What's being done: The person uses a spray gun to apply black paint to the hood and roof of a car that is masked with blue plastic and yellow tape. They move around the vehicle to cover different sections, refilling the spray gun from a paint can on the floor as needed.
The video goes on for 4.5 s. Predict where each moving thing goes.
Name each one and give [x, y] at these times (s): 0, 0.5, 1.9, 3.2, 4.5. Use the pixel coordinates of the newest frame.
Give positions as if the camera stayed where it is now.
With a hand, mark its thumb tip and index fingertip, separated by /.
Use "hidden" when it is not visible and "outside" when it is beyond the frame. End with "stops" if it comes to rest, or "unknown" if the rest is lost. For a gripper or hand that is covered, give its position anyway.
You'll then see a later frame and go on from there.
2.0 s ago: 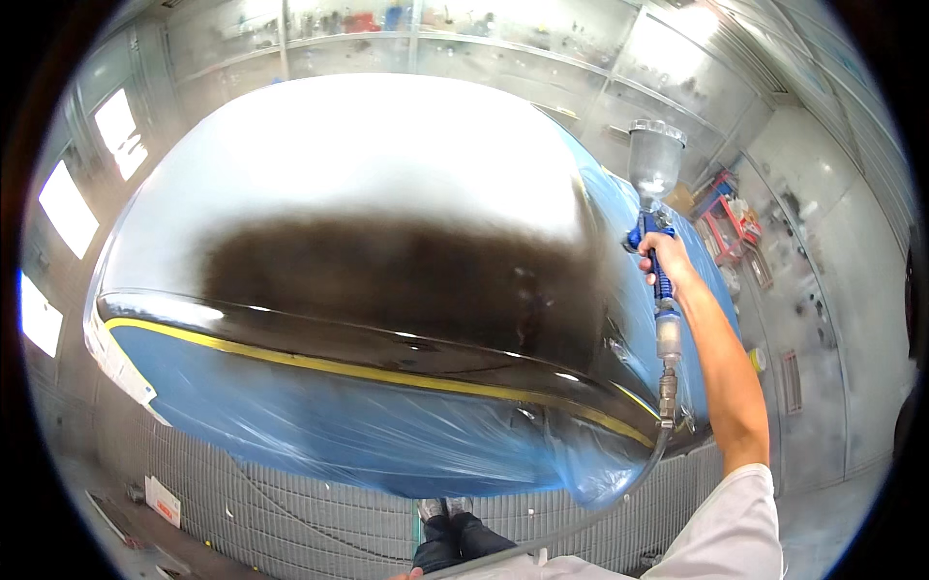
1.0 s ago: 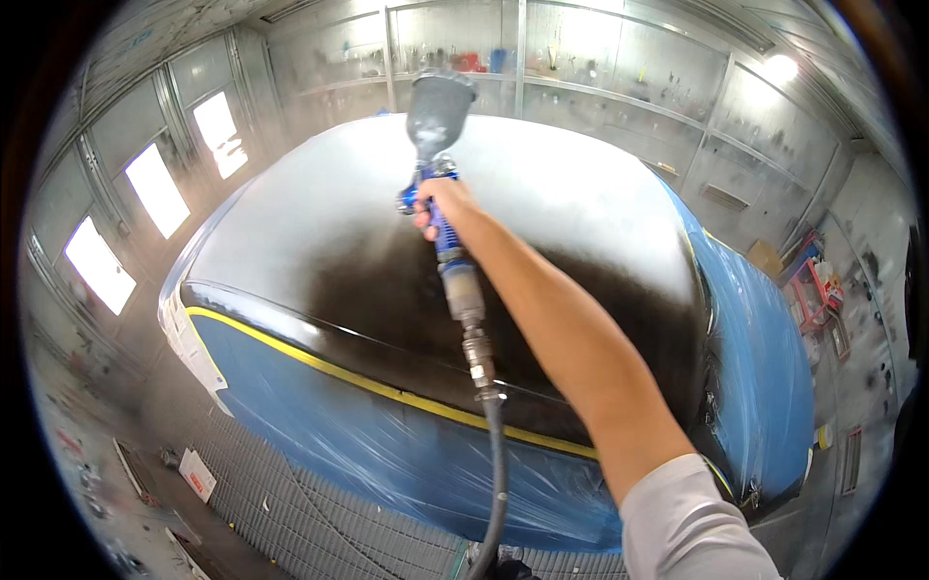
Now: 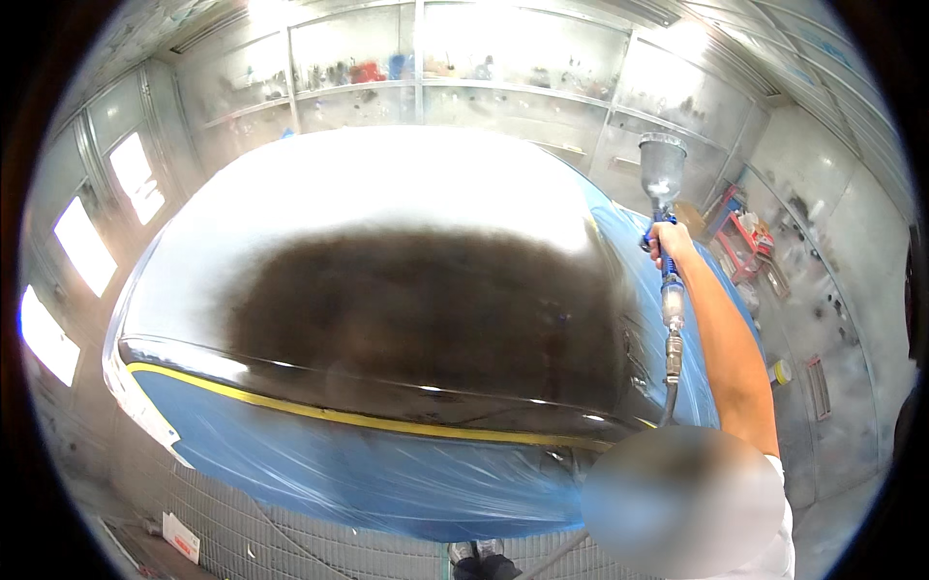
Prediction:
blue spray gun with gray cup: [662, 217] [508, 166] [596, 183] [421, 119] [638, 192]
gray air hose: [569, 548] [516, 495] [575, 503] [464, 415] [596, 426]
right hand: [649, 232]/[651, 239] [493, 177]/[495, 184] [587, 194]/[588, 201] [394, 131]/[394, 140] [627, 198]/[628, 200]

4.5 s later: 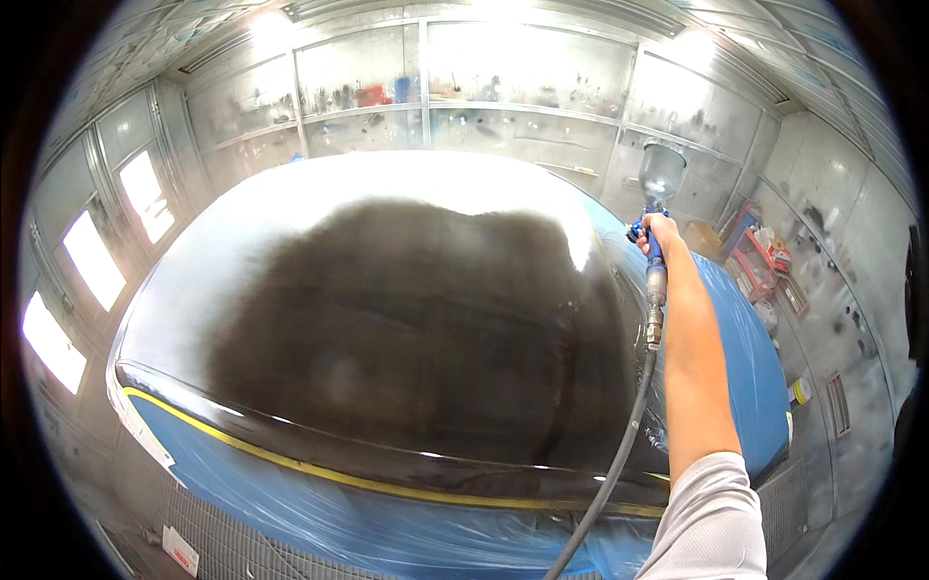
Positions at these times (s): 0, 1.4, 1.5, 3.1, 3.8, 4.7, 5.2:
blue spray gun with gray cup: [655, 215] outside outside hidden hidden hidden outside
gray air hose: [598, 505] outside outside outside outside outside outside
round paint can with red handle: hidden outside outside outside [300, 550] stops
left hand: outside outside outside outside [314, 555]/[314, 554] outside outside
right hand: [643, 222]/[644, 225] outside outside unknown

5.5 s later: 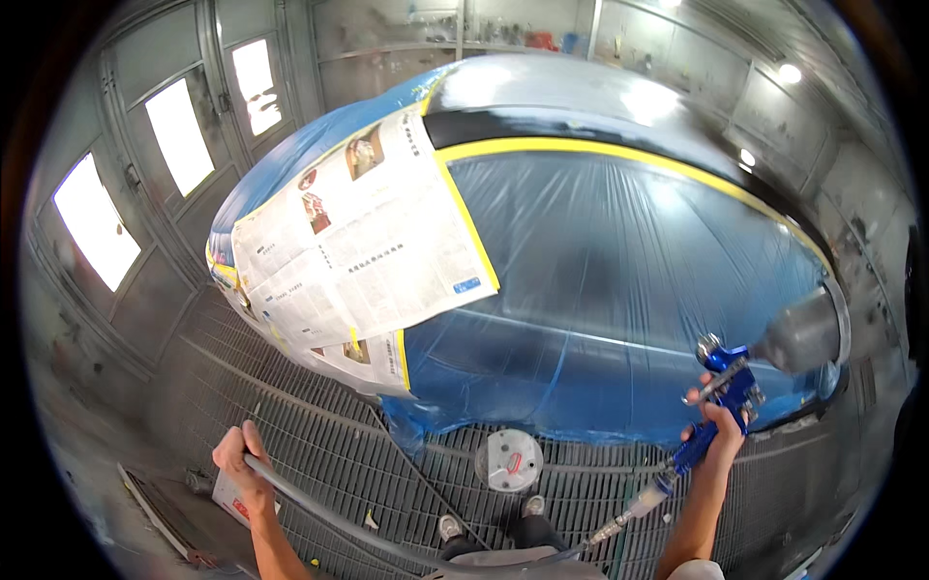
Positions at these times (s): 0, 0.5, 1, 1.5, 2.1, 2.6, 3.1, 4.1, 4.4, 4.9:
blue spray gun with gray cup: [737, 374] [691, 201] [601, 138] [675, 169] [821, 246] [801, 240] [772, 232] [647, 109] [783, 166] [743, 89]
gray air hose: [414, 557] [525, 532] [497, 487] [523, 477] [631, 439] [610, 519] [617, 419] [637, 407] [693, 395] [725, 344]
left hand: [251, 430]/[251, 459] [388, 502]/[386, 527] [352, 475]/[353, 502] [385, 483]/[381, 501] [526, 492]/[504, 513] [490, 510]/[473, 531] [464, 461]/[442, 484] [411, 422]/[426, 460] [496, 382]/[488, 417] [466, 374]/[472, 396]
right hand: [712, 406]/[719, 371] [683, 236]/[674, 217] [589, 169]/[583, 162] [666, 193]/[661, 191] [810, 252]/[812, 244] unknown

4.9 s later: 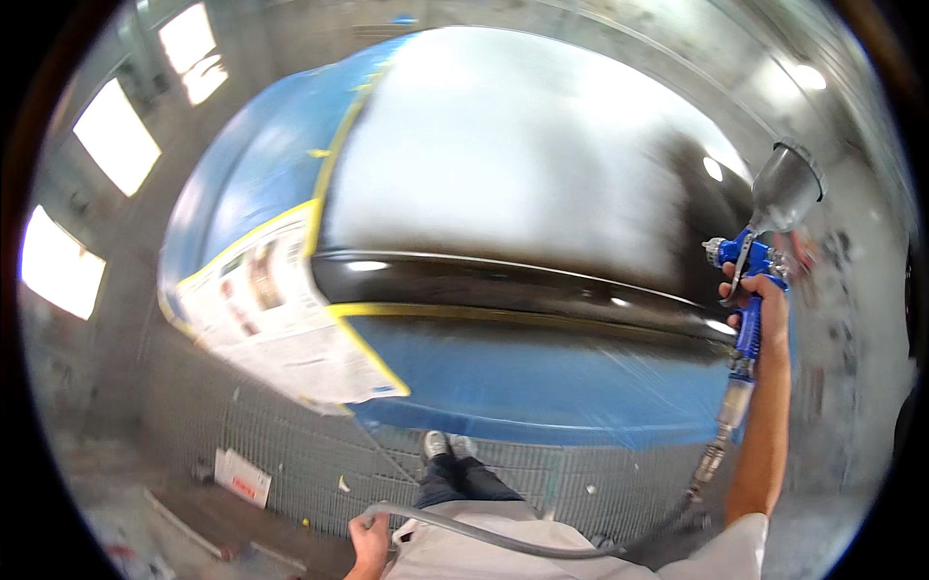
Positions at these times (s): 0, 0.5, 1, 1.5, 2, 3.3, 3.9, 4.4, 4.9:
blue spray gun with gray cup: [752, 255] [406, 153] [495, 182] [738, 268] [782, 274] [438, 141] [728, 210] [753, 192] [560, 108]
gray air hose: [537, 551] [491, 568] [523, 574] [600, 573] [602, 517] [471, 517] [639, 519] [617, 456] [556, 467]
left hand: [382, 508]/[385, 527] [364, 545]/[372, 555] [380, 543]/[386, 554] [420, 526]/[418, 536] [406, 520]/[410, 523] [373, 558]/[373, 561] [426, 526]/[419, 536] [418, 508]/[412, 520] [367, 528]/[358, 536]
right hand: [749, 281]/[734, 266] [407, 177]/[398, 180] [507, 206]/[496, 213] [738, 290]/[728, 288] [770, 291]/[766, 292] [440, 166]/[435, 167] [729, 232]/[722, 229] [742, 207]/[743, 210] [550, 129]/[551, 131]

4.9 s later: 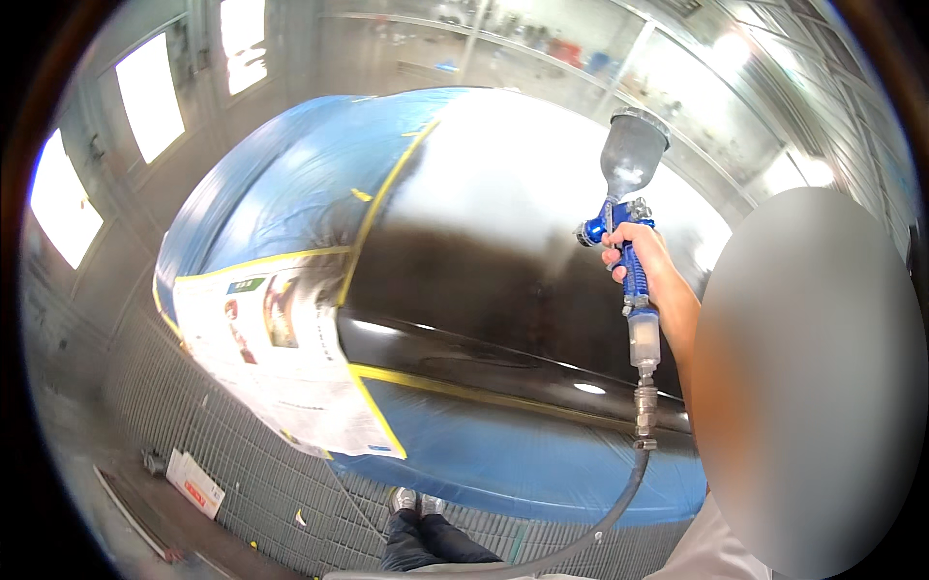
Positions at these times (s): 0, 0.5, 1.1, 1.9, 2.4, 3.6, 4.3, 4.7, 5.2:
blue spray gun with gray cup: [624, 217] [433, 143] [661, 217] [758, 262] [646, 184] [666, 189] [755, 238] [652, 157] [491, 97]
gray air hose: [573, 547] [475, 509] [653, 513] [661, 477] [608, 471] [650, 453] [659, 425] [597, 409] [456, 379]
left hand: outside outside outside [433, 577]/outside [358, 575]/outside outside [453, 577]/outside outside outside
right hand: [612, 236]/[611, 238] [421, 161]/[425, 163] [655, 238]/[650, 239] [748, 274]/[747, 279] [634, 196]/[633, 200] [658, 199]/[654, 204] [745, 247]/[744, 252] [638, 162]/[637, 169] [474, 102]/[474, 107]

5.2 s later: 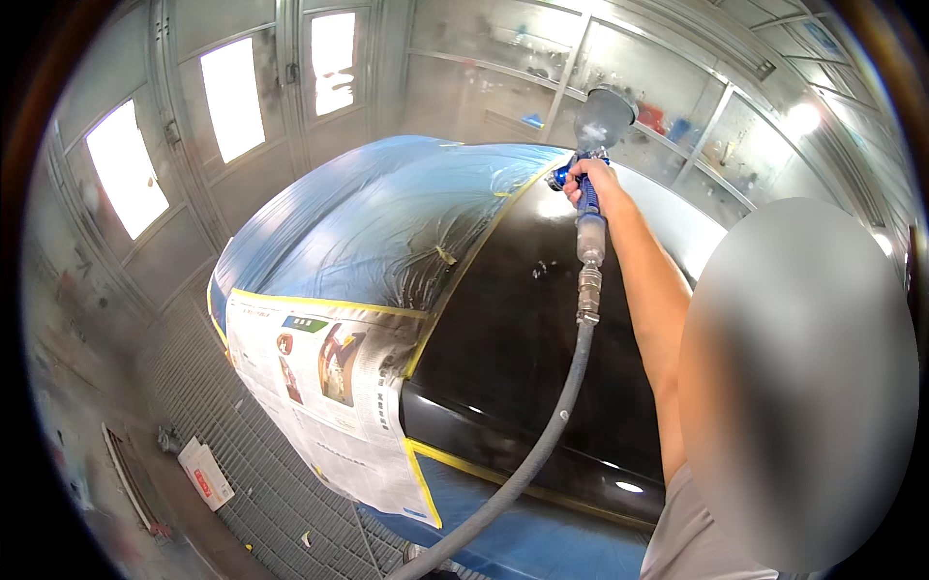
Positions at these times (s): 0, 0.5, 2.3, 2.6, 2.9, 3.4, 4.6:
blue spray gun with gray cup: [589, 165] [639, 180] [859, 432] [834, 514] hidden outside [235, 554]
gray air hose: [520, 478] [586, 482] outside outside outside outside [189, 552]
left hand: outside outside outside outside outside outside [225, 501]/[219, 495]
right hand: [571, 169]/[571, 175] [625, 187]/[627, 191] [850, 440]/[846, 435] [820, 531]/[825, 513] unknown

